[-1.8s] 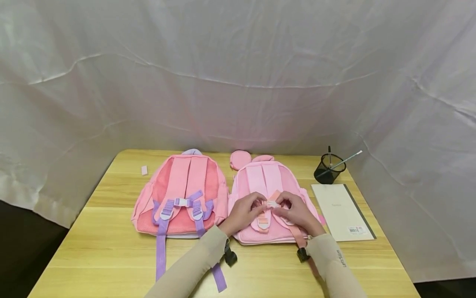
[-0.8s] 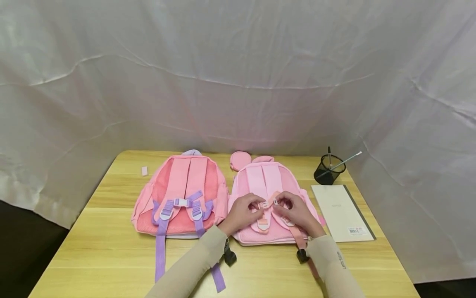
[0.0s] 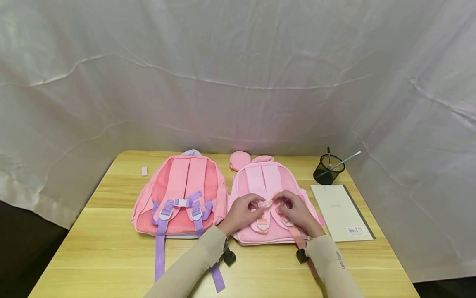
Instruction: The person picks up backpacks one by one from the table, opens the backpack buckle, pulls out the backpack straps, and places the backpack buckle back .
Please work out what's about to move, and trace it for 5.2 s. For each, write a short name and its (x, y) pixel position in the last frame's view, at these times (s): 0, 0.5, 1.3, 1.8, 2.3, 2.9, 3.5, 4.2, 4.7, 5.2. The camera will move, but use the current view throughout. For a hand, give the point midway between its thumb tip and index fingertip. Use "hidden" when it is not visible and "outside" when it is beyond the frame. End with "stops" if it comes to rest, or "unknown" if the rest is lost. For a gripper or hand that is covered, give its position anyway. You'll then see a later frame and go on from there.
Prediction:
right hand: (277, 203) (276, 203) (269, 207) stops

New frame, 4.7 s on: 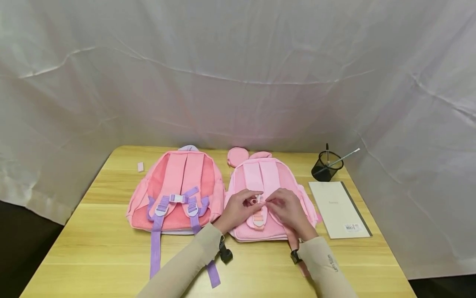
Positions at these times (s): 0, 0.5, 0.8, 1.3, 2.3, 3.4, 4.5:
left hand: (264, 200) (264, 199) (264, 199) (264, 199) (263, 198) (263, 201) (263, 210)

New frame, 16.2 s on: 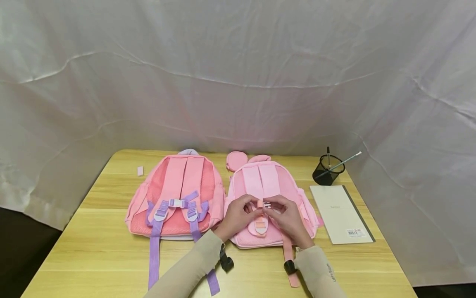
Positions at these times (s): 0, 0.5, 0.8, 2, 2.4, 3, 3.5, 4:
light pink backpack's chest strap with buckle: (263, 204) (263, 204) (263, 203) (266, 200) (270, 197) (289, 204) (290, 207) (289, 208)
right hand: (265, 204) (265, 204) (264, 203) (269, 199) (274, 196) (304, 195) (304, 202) (301, 198)

